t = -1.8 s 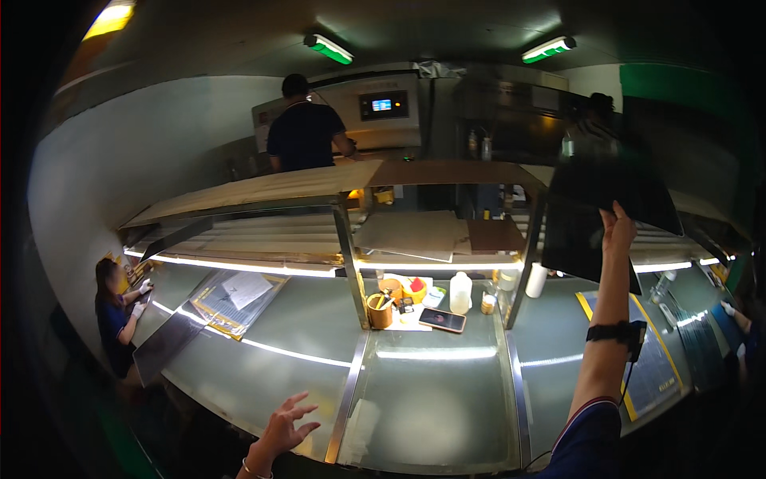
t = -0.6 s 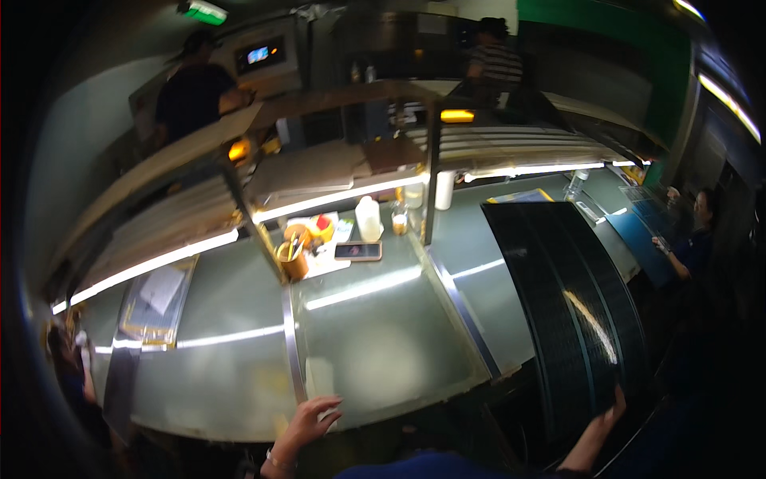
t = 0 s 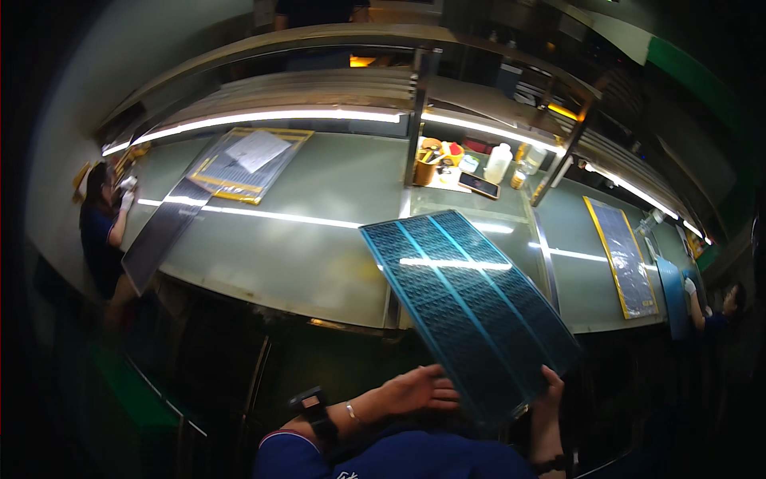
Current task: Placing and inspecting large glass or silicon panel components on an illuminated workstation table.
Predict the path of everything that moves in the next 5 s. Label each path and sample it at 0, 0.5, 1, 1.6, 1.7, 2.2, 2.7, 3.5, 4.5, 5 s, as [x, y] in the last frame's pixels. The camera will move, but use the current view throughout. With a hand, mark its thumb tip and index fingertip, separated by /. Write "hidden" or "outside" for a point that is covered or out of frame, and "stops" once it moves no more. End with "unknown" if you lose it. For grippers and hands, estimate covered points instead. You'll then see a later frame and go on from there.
transparent film with black circuit pattern: [469, 305] [318, 285] [316, 282] [311, 279] [311, 279] [311, 279] [311, 279] [311, 279] [333, 251] [326, 249]
large blue panel: [469, 305] [321, 284] [323, 272] [318, 263] stops
large blue panel: hidden hidden hidden outside outside outside outside [461, 265] [479, 279] [479, 262]
left hand: [424, 370]/[458, 367] [259, 332]/[260, 323] [341, 472]/[340, 470] outside outside outside outside [451, 393]/[457, 376] [349, 364]/[336, 363] [347, 358]/[345, 348]
right hand: [545, 364]/[533, 354] [371, 402]/[362, 397] [370, 279]/[362, 260] [394, 247]/[395, 233] [387, 244]/[388, 231] [391, 263]/[393, 251] [367, 334]/[366, 320] [554, 321]/[547, 312] [537, 333]/[537, 343] [377, 309]/[368, 285]

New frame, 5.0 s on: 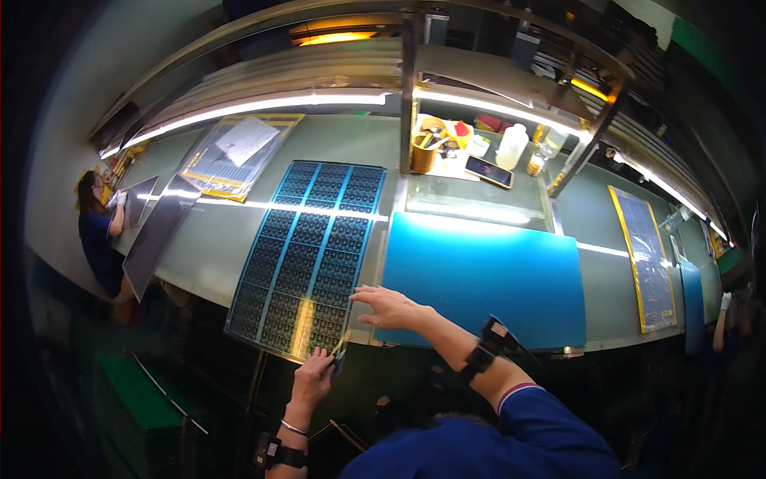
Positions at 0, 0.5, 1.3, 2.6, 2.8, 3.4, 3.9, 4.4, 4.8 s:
transparent film with black circuit pattern: [309, 251] [293, 259] [340, 306] [478, 277] [476, 278] [476, 278] [494, 285] stops
left hand: [333, 368]/[331, 357] [349, 363]/[354, 352] [294, 391]/[303, 383] [384, 327]/[389, 299] [381, 337]/[391, 306] [379, 337]/[391, 306] [368, 341]/[380, 311] [366, 343]/[380, 313] [367, 341]/[372, 313]
right hand: [362, 321]/[354, 294] [334, 296]/[329, 301] [366, 375]/[347, 372] [591, 333]/[591, 330] [591, 333]/[592, 330] [591, 334]/[592, 331] [573, 271]/[578, 255] [572, 253]/[571, 242] [565, 255]/[572, 244]

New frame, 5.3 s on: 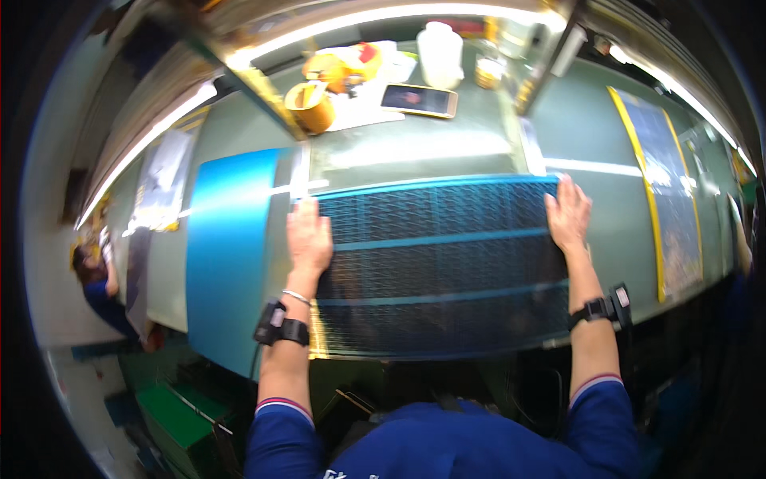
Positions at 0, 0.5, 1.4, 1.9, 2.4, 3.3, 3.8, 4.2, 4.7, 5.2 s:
transparent film with black circuit pattern: [440, 266] [453, 264] [433, 262] [424, 306] hidden hidden [230, 353] [230, 351] [232, 358] [277, 216]
large blue panel: [230, 255] [230, 255] [230, 255] [230, 255] [230, 255] [396, 274] [368, 305] stops
large blue panel: [440, 266] [470, 266] [443, 268] [403, 345] [328, 333] [158, 351] [205, 397] [203, 404] [233, 398] outside
left hand: [321, 220]/[309, 200] [306, 216]/[296, 196] [301, 271]/[273, 246] [312, 382]/[316, 371] [216, 213]/[208, 206] [171, 413]/[166, 410] [297, 419]/[295, 407] [278, 407]/[297, 405] [237, 388]/[235, 379] outside
right hand: [545, 198]/[559, 175] [558, 328]/[586, 274] [558, 253]/[579, 229] [573, 334]/[586, 313] [504, 327]/[529, 305] [391, 295]/[396, 270] [301, 395]/[288, 381] [307, 416]/[303, 396] [296, 395]/[300, 390] [343, 154]/[341, 149]

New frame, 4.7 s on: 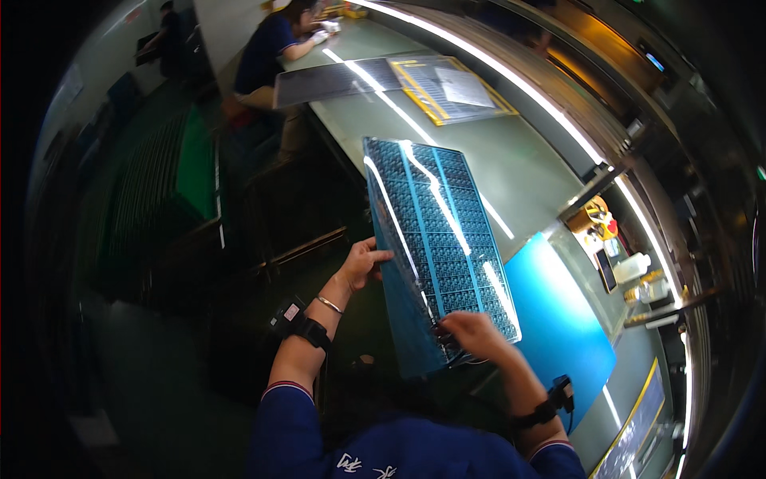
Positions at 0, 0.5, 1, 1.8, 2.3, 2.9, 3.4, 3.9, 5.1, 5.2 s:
transparent film with black circuit pattern: [445, 245] [504, 226] [521, 220] [528, 222] [524, 226] [520, 232] [519, 231] [514, 240] [564, 338] [560, 340]
large blue panel: [425, 263] [255, 338] [224, 397] [247, 389] [247, 380] [246, 375] [246, 373] hidden hidden hidden
left hand: [392, 254]/[396, 248] [255, 362]/[252, 355] [246, 408]/[236, 405] [268, 396]/[257, 392] [256, 388]/[250, 382] [253, 385]/[250, 379] [254, 382]/[249, 376] [258, 341]/[248, 336] [513, 289]/[521, 276] [509, 292]/[520, 277]
right hand: [455, 321]/[450, 321] [579, 261]/[575, 256] [583, 253]/[580, 249] [592, 253]/[589, 250] [587, 264]/[585, 262] [573, 277]/[571, 275] [573, 278]/[571, 277] [583, 300]/[578, 299] [587, 433]/[588, 429] [587, 430]/[588, 426]

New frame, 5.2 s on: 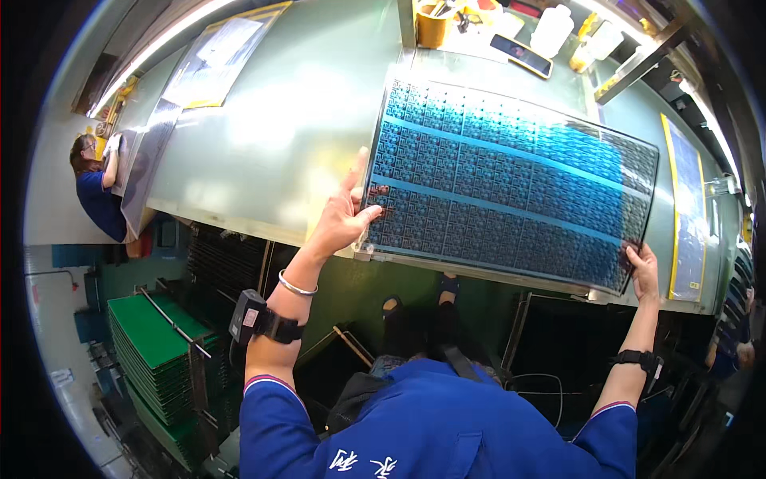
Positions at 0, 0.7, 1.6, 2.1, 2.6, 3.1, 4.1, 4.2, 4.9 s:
transparent film with black circuit pattern: [509, 183] [494, 178] [516, 186] [512, 184] [512, 181] [510, 181] [477, 201] [478, 201] [501, 213]
large blue panel: [493, 183] [493, 183] [521, 183] [519, 181] [517, 178] [511, 180] [480, 200] [481, 200] [503, 213]
left hand: [378, 202]/[380, 170] [372, 242]/[383, 192] [354, 244]/[370, 193] [355, 247]/[368, 196] [355, 246]/[361, 205] [405, 119]/[392, 95] [389, 115]/[376, 90] [390, 114]/[377, 89] [362, 287]/[356, 244]
right hand: [630, 249]/[628, 241] [625, 237]/[626, 229] [614, 169]/[617, 156] [612, 164]/[612, 152] [606, 162]/[613, 152] [604, 165]/[614, 153] [574, 198]/[584, 173] [584, 179]/[598, 159] [565, 326]/[595, 295]

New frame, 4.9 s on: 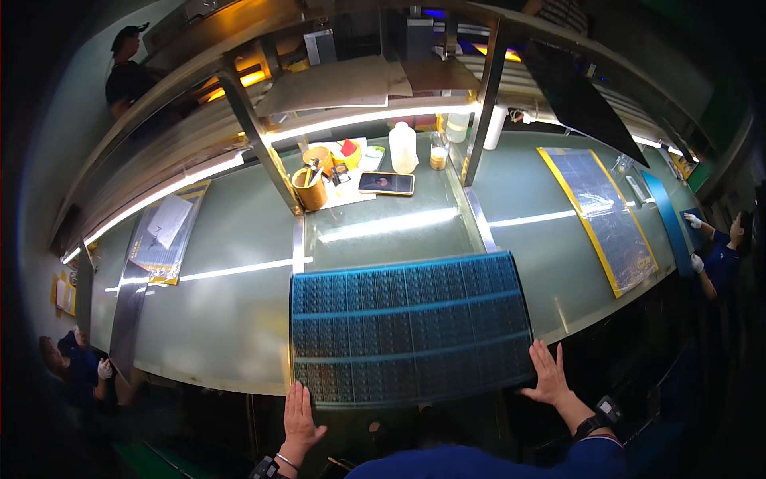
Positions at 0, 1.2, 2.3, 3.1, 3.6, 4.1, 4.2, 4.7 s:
transparent film with black circuit pattern: [410, 329] [603, 34] [575, 45] hidden hidden hidden hidden hidden
large blue panel: [410, 329] [603, 34] [575, 45] hidden hidden hidden hidden hidden
blue panel with circuit-pattern film: [580, 102] [580, 102] [588, 329] [243, 379] [228, 349] stops
left hand: [325, 420]/[307, 389] [238, 364]/[226, 348] [423, 403]/[431, 378] [229, 409]/[230, 406] outside/[318, 477] outside stops
right hand: [520, 387]/[533, 349] [599, 68]/[600, 67] [602, 441]/[606, 421] [411, 403]/[418, 380] [295, 355]/[278, 338] [290, 321]/[288, 309] [290, 325]/[288, 313] [285, 331]/[282, 322]

